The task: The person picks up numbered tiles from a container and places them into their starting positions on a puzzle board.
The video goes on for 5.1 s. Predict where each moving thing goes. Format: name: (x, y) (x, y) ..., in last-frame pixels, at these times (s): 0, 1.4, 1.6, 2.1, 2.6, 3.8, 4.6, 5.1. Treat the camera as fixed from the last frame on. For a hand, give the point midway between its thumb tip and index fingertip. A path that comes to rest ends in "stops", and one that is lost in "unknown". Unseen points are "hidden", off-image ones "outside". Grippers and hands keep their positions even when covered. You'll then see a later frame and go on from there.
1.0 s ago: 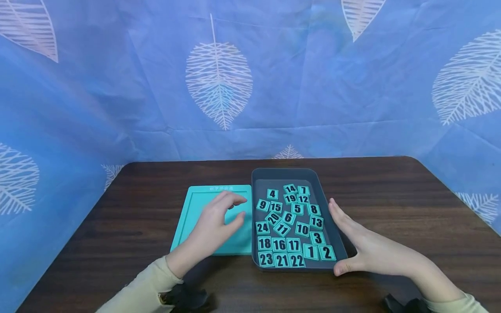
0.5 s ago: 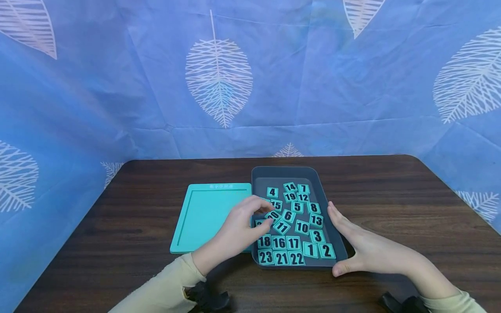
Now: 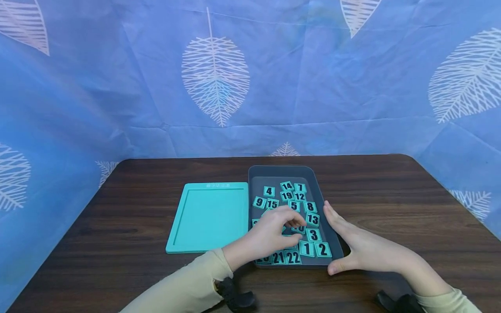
teal number 1 tile: (307, 249) (307, 250) (307, 250) (306, 242) (288, 220) (209, 193) (194, 193) (193, 195)
left hand: (309, 232) (316, 251) (316, 250) (315, 243) (296, 221) (217, 193) (201, 193) (200, 195)

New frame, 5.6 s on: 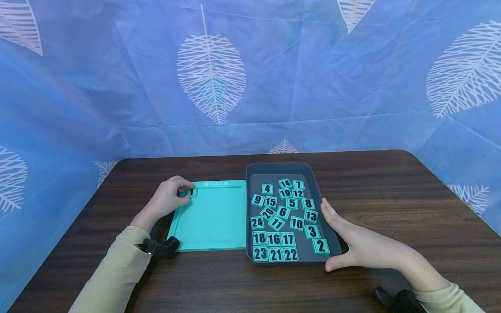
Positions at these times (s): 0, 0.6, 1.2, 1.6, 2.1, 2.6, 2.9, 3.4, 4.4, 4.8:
left hand: (198, 192) (199, 189) (256, 198) (308, 214) (330, 230) (330, 240) (330, 245) (329, 249) (328, 251) (327, 244)

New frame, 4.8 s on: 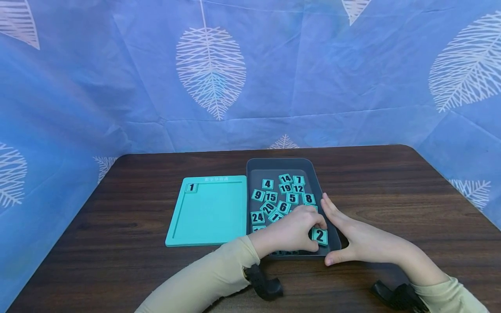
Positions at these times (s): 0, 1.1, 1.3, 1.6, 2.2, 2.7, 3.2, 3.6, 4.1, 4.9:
teal number 2 tile: (320, 237) (276, 201) (265, 196) (253, 193) (225, 188) (209, 186) (203, 187) stops
left hand: (327, 238) (283, 201) (273, 196) (261, 193) (233, 189) (217, 187) (210, 187) stops

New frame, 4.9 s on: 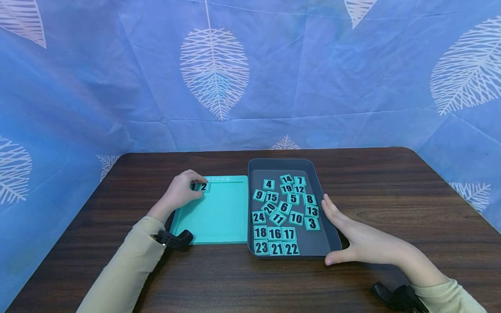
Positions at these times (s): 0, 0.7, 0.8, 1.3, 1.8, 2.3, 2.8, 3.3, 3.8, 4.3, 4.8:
left hand: (211, 187) (210, 187) (209, 187) (217, 174) (276, 185) (315, 202) (323, 213) (320, 220) stops

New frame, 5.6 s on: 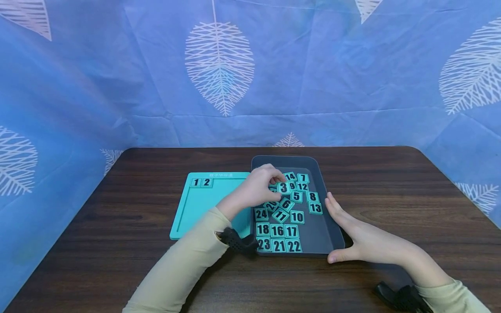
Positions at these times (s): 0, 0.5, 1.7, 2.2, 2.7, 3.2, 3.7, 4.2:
teal number 3 tile: (283, 188) (251, 176) (218, 181) stops
left hand: (290, 188) (257, 177) (223, 182) (224, 183) (223, 183) (223, 183) (228, 173) (254, 167)

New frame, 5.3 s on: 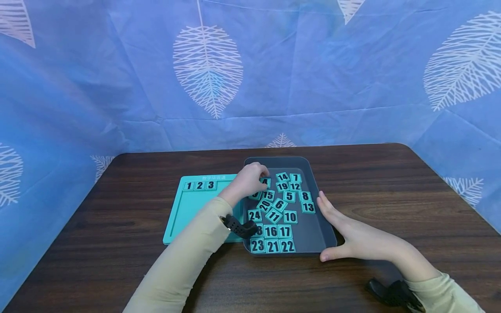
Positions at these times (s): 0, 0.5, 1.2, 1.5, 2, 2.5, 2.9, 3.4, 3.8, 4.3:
teal number 4 tile: (265, 183) (266, 185) (267, 186) (267, 184) (263, 172) (234, 171) (223, 180) (221, 186) stops
left hand: (274, 182) (273, 183) (274, 186) (275, 185) (269, 173) (240, 172) (228, 181) (228, 186) stops

